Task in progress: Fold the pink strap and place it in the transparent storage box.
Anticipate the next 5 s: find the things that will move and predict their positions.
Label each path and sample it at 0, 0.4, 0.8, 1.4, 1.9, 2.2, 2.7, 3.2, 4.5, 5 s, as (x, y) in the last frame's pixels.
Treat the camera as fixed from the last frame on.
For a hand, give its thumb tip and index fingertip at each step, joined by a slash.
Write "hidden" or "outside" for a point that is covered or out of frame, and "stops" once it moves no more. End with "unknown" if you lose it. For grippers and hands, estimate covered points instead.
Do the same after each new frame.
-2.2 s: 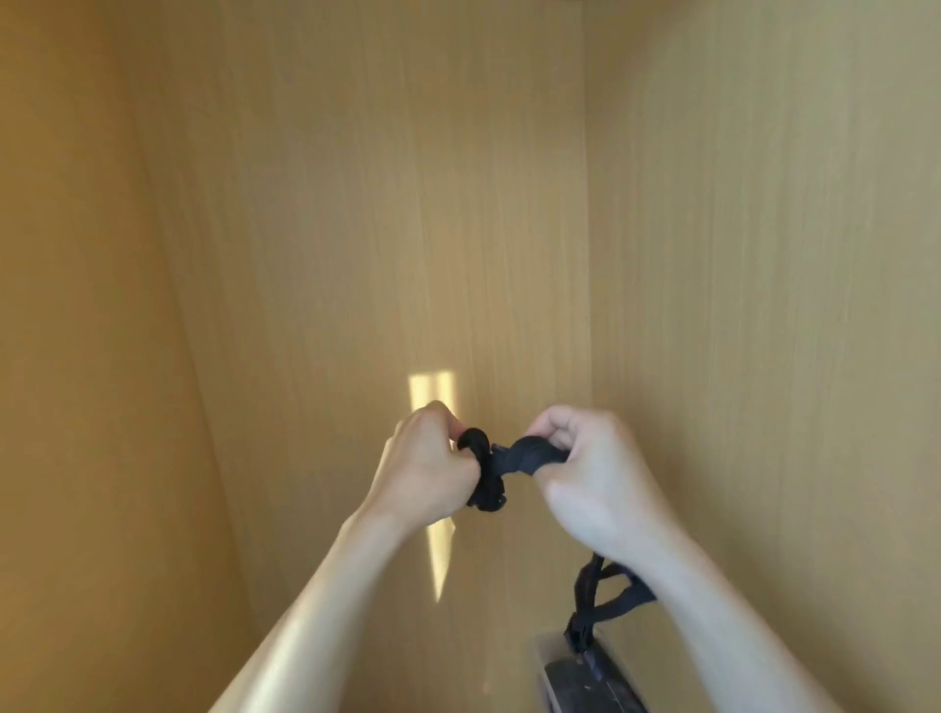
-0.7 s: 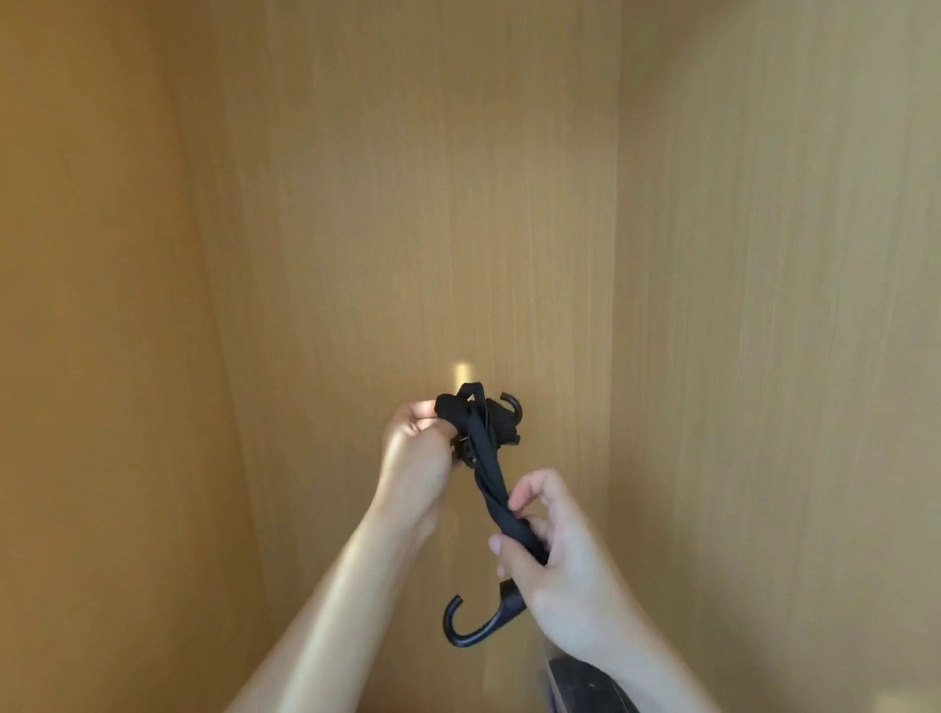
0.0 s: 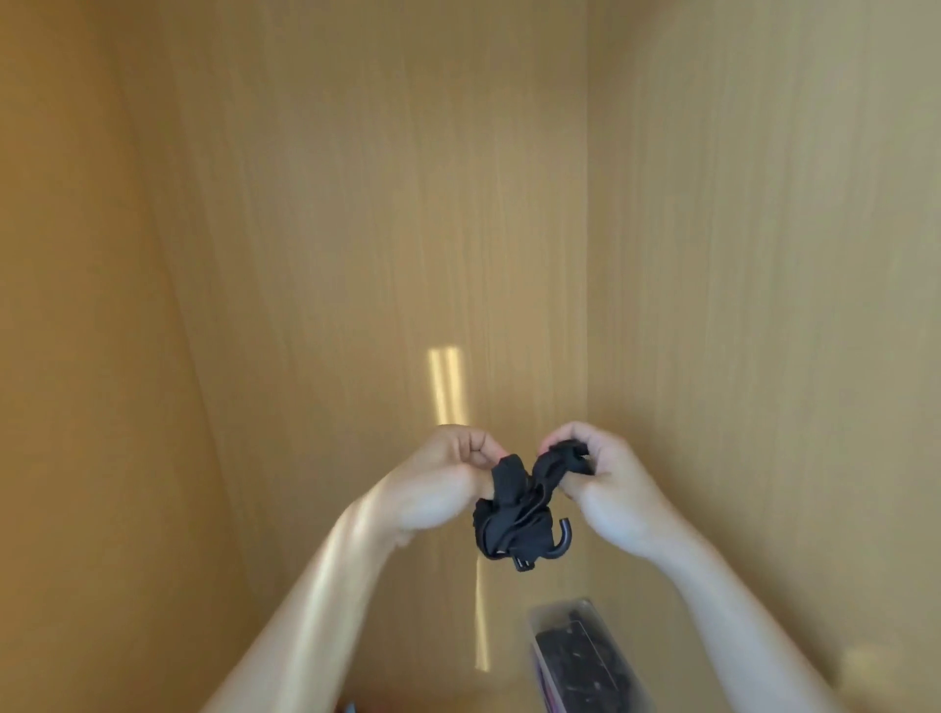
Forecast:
black strap with hooks: (522, 507) (506, 469) (520, 461) (524, 512) (532, 602) outside outside outside outside outside
left hand: (500, 493)/(512, 482) (470, 457)/(476, 447) (479, 472)/(477, 457) (520, 548)/(557, 522) (522, 699)/(532, 678) outside outside outside outside outside
right hand: (561, 477)/(541, 464) (543, 498)/(523, 443) (559, 482)/(558, 443) (495, 539)/(544, 467) (536, 612)/(550, 573) outside/(576, 701) outside outside outside outside

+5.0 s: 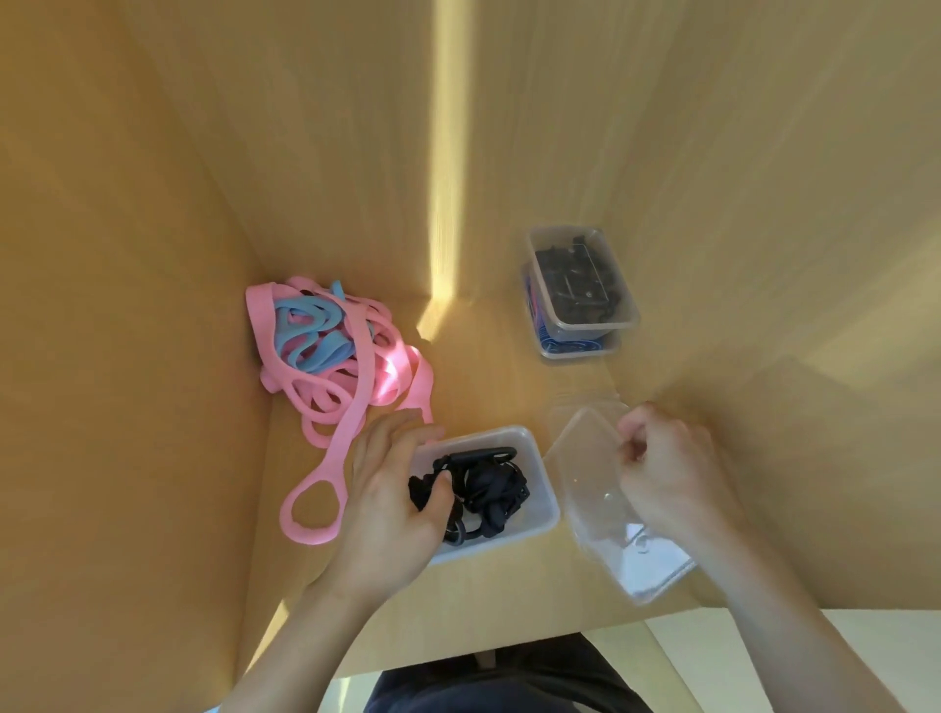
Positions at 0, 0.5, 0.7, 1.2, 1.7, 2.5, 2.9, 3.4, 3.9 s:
black strap with hooks: (494, 485) (494, 485) (494, 485) (494, 485) (494, 485) (494, 485) (494, 485) (466, 500) (483, 447)
bundled black strap with hook: (438, 503) (438, 503) (438, 503) (438, 503) (438, 503) (438, 503) (438, 503) (418, 523) (421, 467)
transparent storage box: (482, 494) (482, 494) (482, 494) (482, 494) (482, 494) (482, 494) (482, 494) (453, 501) (465, 479)
clear plastic lid: (615, 503) (471, 454) (466, 468) (462, 483) (464, 485) (467, 482) (467, 482) (452, 484) (466, 436)
left hand: (440, 476)/(444, 433) (406, 431)/(431, 446) (396, 473)/(408, 485) (410, 487)/(387, 446) (383, 489)/(406, 442) (449, 484)/(441, 431) (424, 464)/(427, 415) (395, 457)/(398, 402) (438, 464)/(407, 388)
right hand: (631, 442)/(617, 430) (488, 507)/(465, 499) (520, 473)/(517, 445) (527, 447)/(523, 412) (525, 459)/(520, 423) (465, 491)/(480, 425) (456, 541)/(452, 443) (445, 544)/(443, 449) (461, 476)/(470, 407)

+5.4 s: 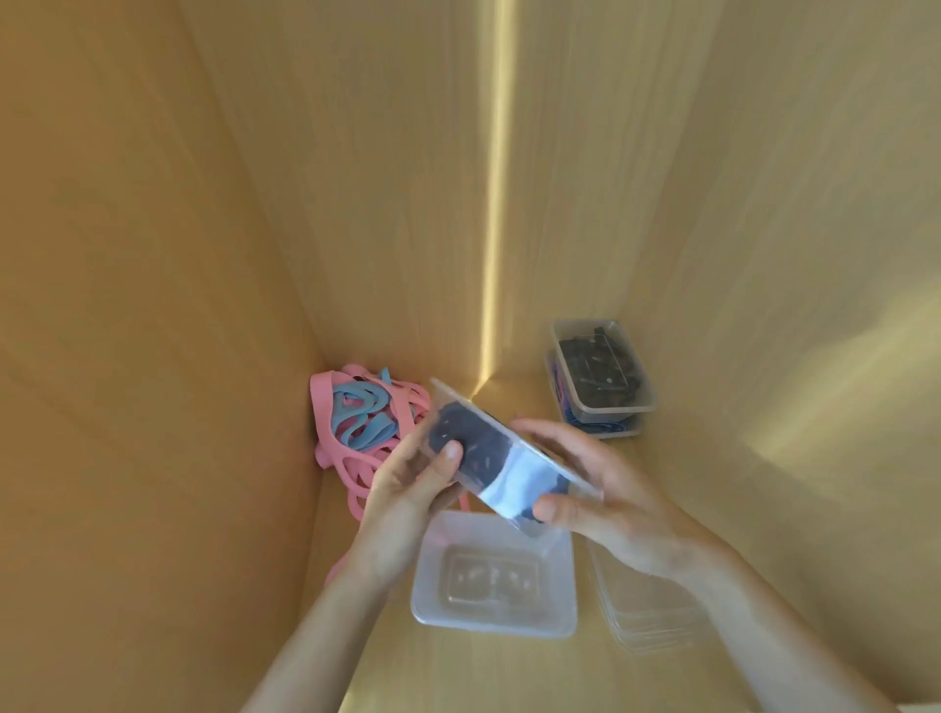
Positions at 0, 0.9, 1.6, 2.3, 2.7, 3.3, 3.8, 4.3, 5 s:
black strap with hooks: (522, 478) (606, 331) (611, 342) stops
transparent storage box: (503, 470) (609, 351) stops
clear plastic lid: (515, 440) (612, 336) stops
pink straps with loop ends: (406, 426) (406, 426) (377, 463) (365, 471) (396, 419) (482, 280) (497, 181) (515, 168) (526, 236)
left hand: (464, 447)/(462, 413) (382, 509)/(390, 489) (357, 621)/(347, 569) (362, 573)/(322, 537) (379, 451)/(360, 413) (454, 258)/(453, 252) (453, 122)/(458, 79) (475, 90)/(491, 49) (395, 310)/(411, 304)
right hand: (521, 506)/(510, 427) (607, 402)/(605, 340) (468, 474)/(456, 487) (407, 517)/(416, 511) (447, 391)/(444, 417) (473, 241)/(450, 269) (464, 77)/(453, 104) (493, 23)/(497, 65) (496, 123)/(495, 128)

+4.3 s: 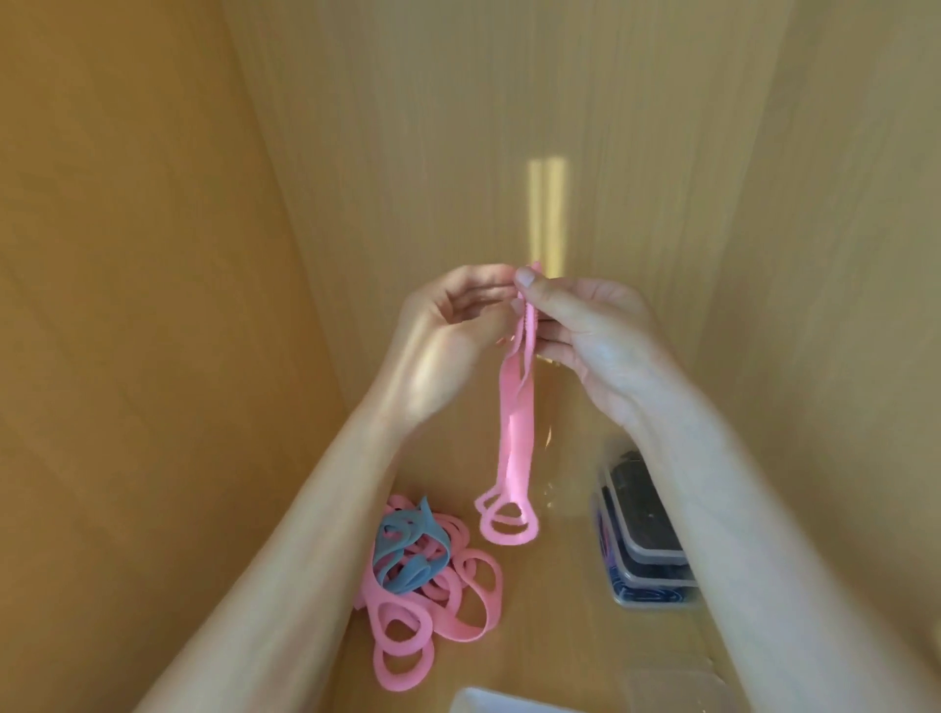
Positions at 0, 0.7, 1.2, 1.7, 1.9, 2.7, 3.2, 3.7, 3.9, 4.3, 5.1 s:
pink straps with loop ends: (516, 412) (538, 452) (534, 459) (558, 480) (553, 479) (524, 454) (527, 446) (502, 445) (501, 427) (516, 405) (513, 416)
left hand: (499, 315)/(513, 284) (432, 462)/(447, 456) (486, 583)/(466, 591) (487, 475)/(492, 476) (482, 423)/(485, 413) (475, 465)/(492, 421) (514, 506)/(526, 495) (533, 520)/(542, 486) (536, 492)/(541, 484) (523, 460)/(538, 445) (462, 409)/(478, 380)
right hand: (511, 278)/(514, 304) (518, 334)/(518, 336) (534, 367)/(531, 371) (585, 357)/(545, 367) (569, 369)/(535, 383) (565, 321)/(528, 337) (572, 307)/(525, 323) (548, 288)/(499, 310) (554, 265)/(499, 291) (577, 251)/(514, 275) (622, 459)/(611, 449)

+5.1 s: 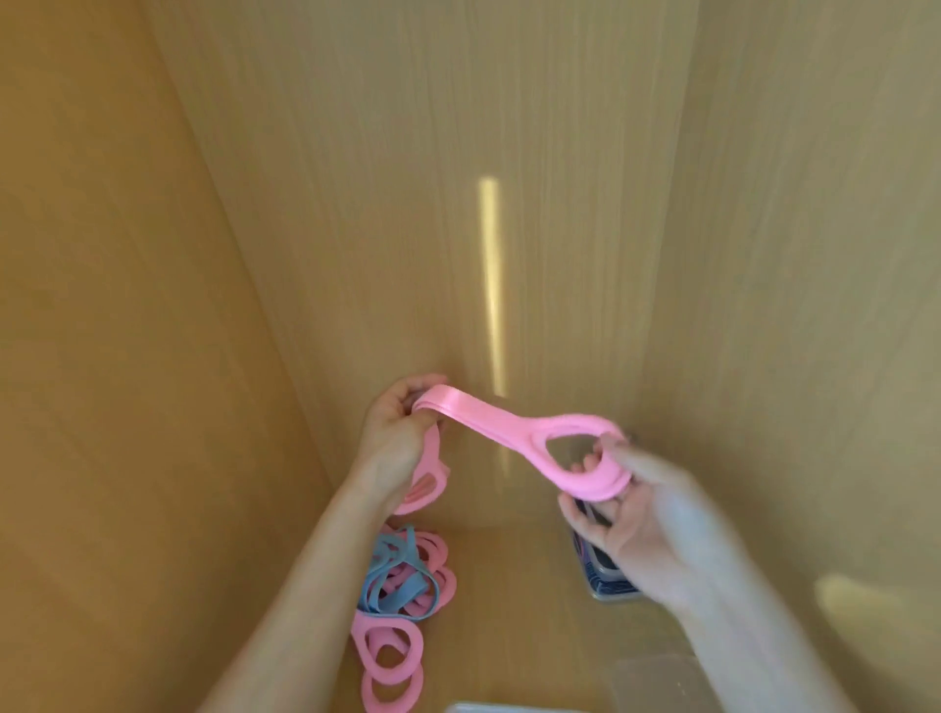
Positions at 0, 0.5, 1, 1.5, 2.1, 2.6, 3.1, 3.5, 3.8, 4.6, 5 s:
pink straps with loop ends: (485, 418) (511, 446) (502, 455) (509, 515) (507, 575) (509, 586) (503, 576) (504, 610) (511, 591) (512, 668) (527, 700)
left hand: (433, 415)/(447, 384) (489, 414)/(500, 379) (463, 409)/(467, 377) (456, 537)/(439, 531) (512, 576)/(517, 570) (521, 595)/(520, 574) (507, 569)/(515, 546) (521, 635)/(530, 596) (523, 591)/(530, 569) (533, 649)/(538, 643) outside/(536, 679)
right hand: (594, 449)/(583, 441) (527, 531)/(521, 523) (524, 521)/(519, 508) (551, 524)/(537, 498) (514, 580)/(502, 551) (527, 590)/(521, 558) (532, 569)/(515, 550) (522, 588)/(503, 584) (536, 587)/(516, 572) (535, 671)/(526, 673) (550, 674)/(561, 702)

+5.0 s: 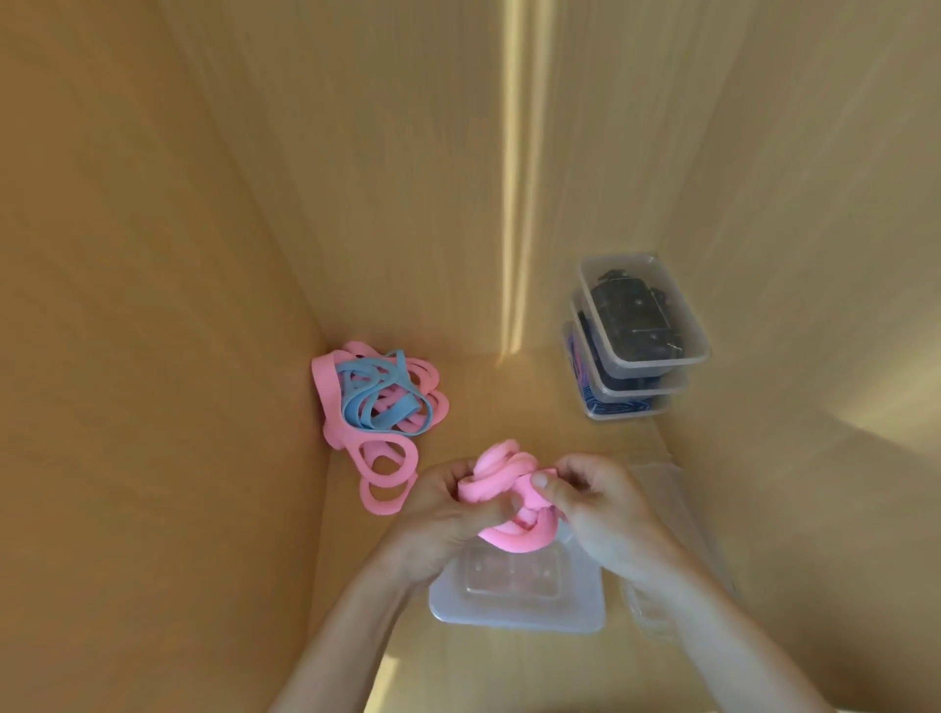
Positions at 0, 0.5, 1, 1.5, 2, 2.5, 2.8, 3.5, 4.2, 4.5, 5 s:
pink straps with loop ends: (509, 497) (512, 537) (502, 556) (498, 557) (513, 556) stops
clear plastic lid: (676, 529) (676, 529) (676, 529) (676, 529) (676, 529) (676, 529) (660, 538) (650, 538) (560, 538) (530, 567) (515, 564)
left hand: (521, 507)/(517, 481) (521, 544)/(496, 502) (512, 582)/(511, 518) (512, 582)/(505, 518) (514, 591)/(507, 527) (512, 593)/(512, 521) (500, 559)/(504, 518) (465, 531)/(474, 496) (506, 518)/(500, 527) (477, 548)/(455, 474) (471, 552)/(443, 489)
right hand: (531, 477)/(540, 499) (517, 527)/(537, 542) (511, 551)/(528, 574) (499, 547)/(528, 558) (614, 539)/(656, 557) (618, 545)/(651, 555) (641, 537)/(661, 539) (656, 542)/(664, 546) (630, 502)/(637, 498) (581, 507)/(592, 498) (566, 514)/(567, 494)

